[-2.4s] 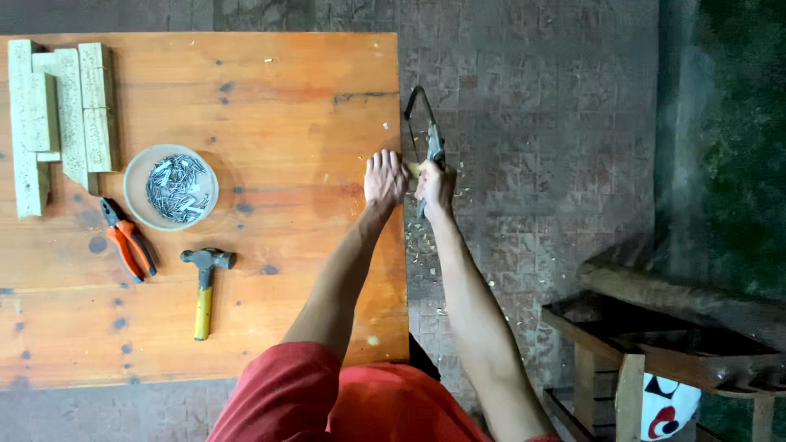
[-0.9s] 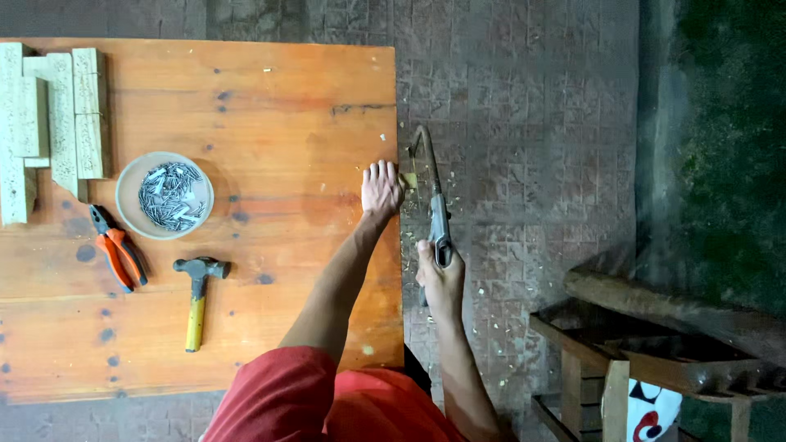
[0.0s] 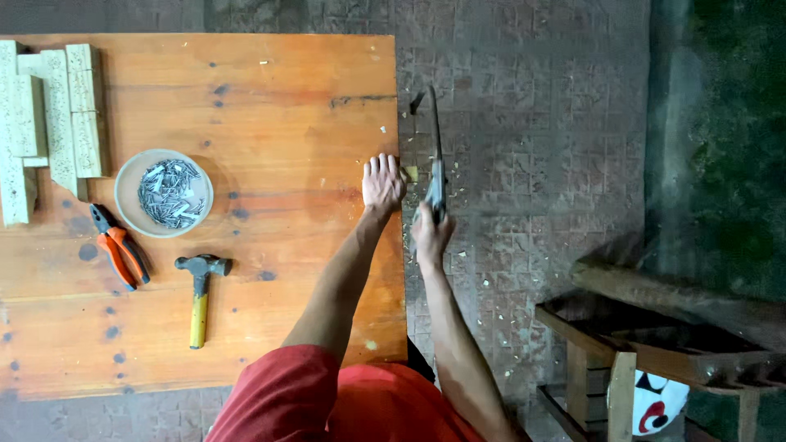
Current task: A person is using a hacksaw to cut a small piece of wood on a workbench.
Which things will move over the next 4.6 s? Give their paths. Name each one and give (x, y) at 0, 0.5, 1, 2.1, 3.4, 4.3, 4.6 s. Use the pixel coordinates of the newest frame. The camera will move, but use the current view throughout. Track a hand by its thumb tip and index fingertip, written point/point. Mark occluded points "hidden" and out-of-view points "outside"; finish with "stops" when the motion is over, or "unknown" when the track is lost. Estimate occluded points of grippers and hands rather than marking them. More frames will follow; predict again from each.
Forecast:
hacksaw with grey handle: (437, 168) (438, 160) (438, 208) (441, 187) (437, 156) (434, 158) (430, 157)
right hand: (418, 201)/(415, 215) (422, 192)/(420, 207) (420, 252)/(416, 277) (425, 225)/(424, 243) (425, 174)/(429, 189) (415, 187)/(414, 207) (412, 191)/(412, 208)

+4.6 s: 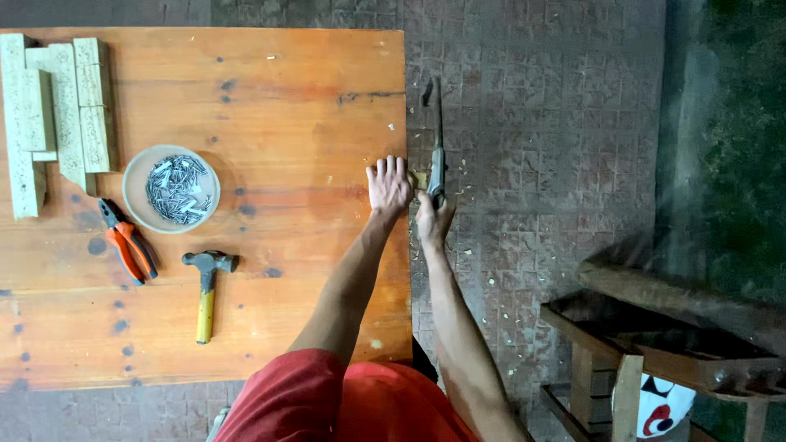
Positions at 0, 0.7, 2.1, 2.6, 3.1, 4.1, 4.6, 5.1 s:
hacksaw with grey handle: (438, 156) (442, 185) (439, 148) (439, 165) (443, 156) (456, 207) (445, 159) (455, 204)
right hand: (419, 190)/(420, 207) (419, 222)/(416, 242) (424, 174)/(428, 190) (416, 200)/(414, 220) (423, 184)/(419, 201) (438, 256)/(445, 280) (427, 196)/(427, 214) (435, 254)/(437, 278)

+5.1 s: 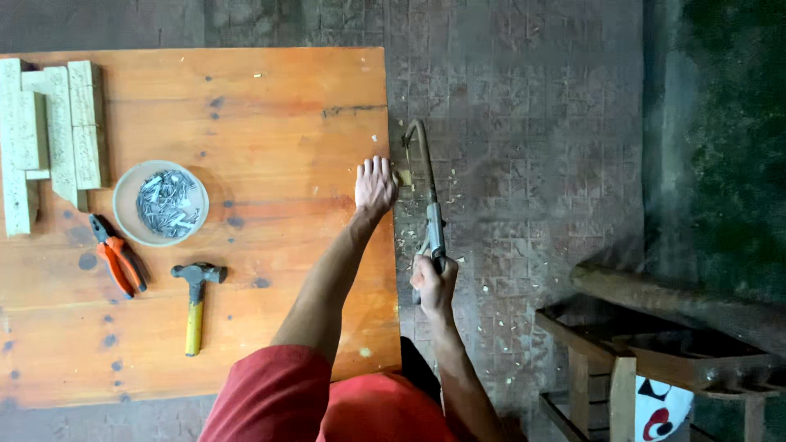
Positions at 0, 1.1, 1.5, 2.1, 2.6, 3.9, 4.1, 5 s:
hacksaw with grey handle: (434, 209) (427, 164) (425, 155) (434, 219) (428, 182) (414, 150) (422, 157) (444, 164)
right hand: (416, 257)/(419, 280) (410, 198)/(412, 216) (408, 191)/(413, 207) (412, 275)/(418, 297) (412, 220)/(415, 232) (401, 175)/(407, 189) (405, 190)/(409, 203) (428, 203)/(433, 221)

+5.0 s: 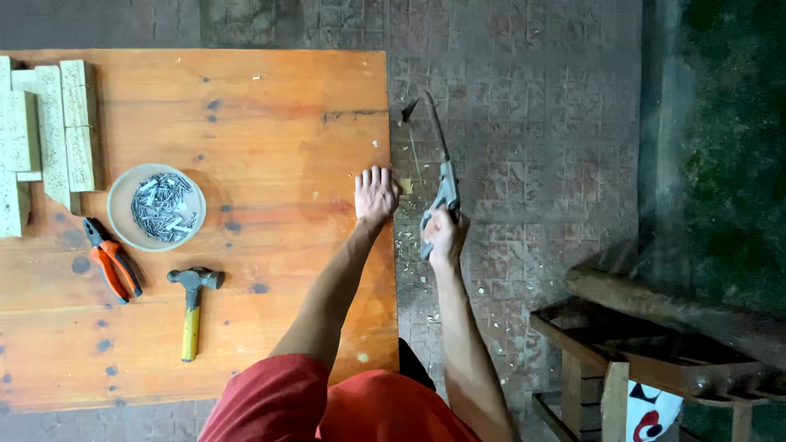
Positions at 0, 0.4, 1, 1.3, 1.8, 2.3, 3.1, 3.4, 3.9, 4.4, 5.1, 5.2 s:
hacksaw with grey handle: (447, 171) (437, 193) (432, 205) (426, 179) (426, 183) (432, 212) (427, 188) (431, 228) (430, 209) (435, 213) (430, 199) (432, 210)
right hand: (429, 210)/(435, 228) (419, 235)/(427, 254) (411, 250)/(414, 268) (406, 220)/(409, 238) (406, 223)/(408, 237) (413, 263)/(414, 282) (408, 229)/(411, 249) (410, 282)/(416, 306) (408, 258)/(409, 278) (418, 264)/(421, 283) (409, 238)/(415, 261) (412, 255)/(417, 280)

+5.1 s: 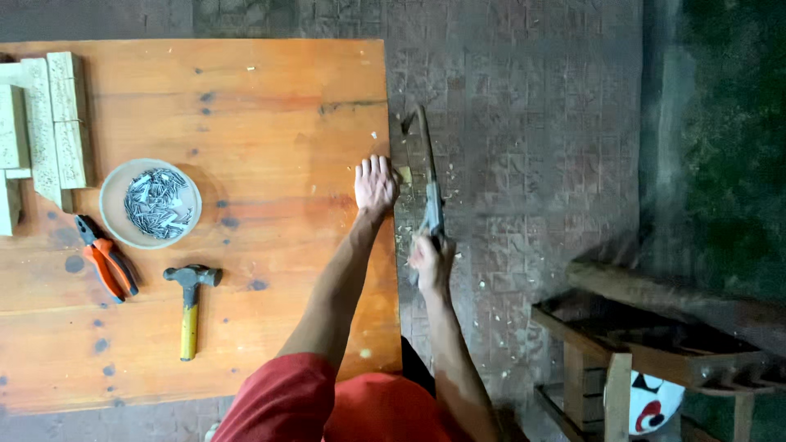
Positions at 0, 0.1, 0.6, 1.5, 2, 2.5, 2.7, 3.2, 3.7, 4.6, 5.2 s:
hacksaw with grey handle: (434, 190) (437, 201) (433, 177) (433, 193) (430, 160) (420, 142) (429, 160) (425, 141) (430, 182) (421, 145) (434, 178)
right hand: (413, 231)/(419, 254) (416, 248)/(422, 274) (416, 217)/(419, 231) (415, 237)/(419, 261) (412, 189)/(417, 205) (408, 171)/(412, 183) (412, 195)/(417, 212) (411, 167)/(412, 180) (414, 223)/(418, 243) (404, 178)/(410, 195) (417, 219)/(423, 236)

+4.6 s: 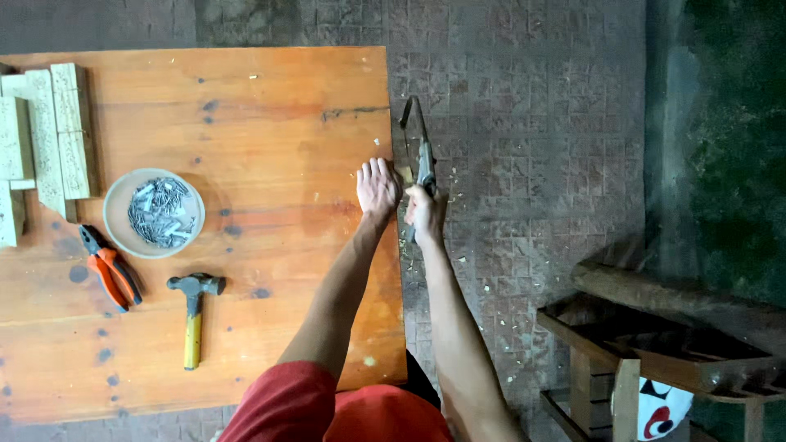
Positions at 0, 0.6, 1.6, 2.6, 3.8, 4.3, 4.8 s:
hacksaw with grey handle: (425, 155) (439, 188) (430, 159) (462, 159) (443, 213) (433, 218) (431, 207)
right hand: (408, 189)/(414, 205) (421, 229)/(427, 247) (415, 195)/(419, 210) (447, 201)/(456, 222) (425, 269)/(434, 294) (415, 276)/(423, 296) (414, 257)/(420, 279)

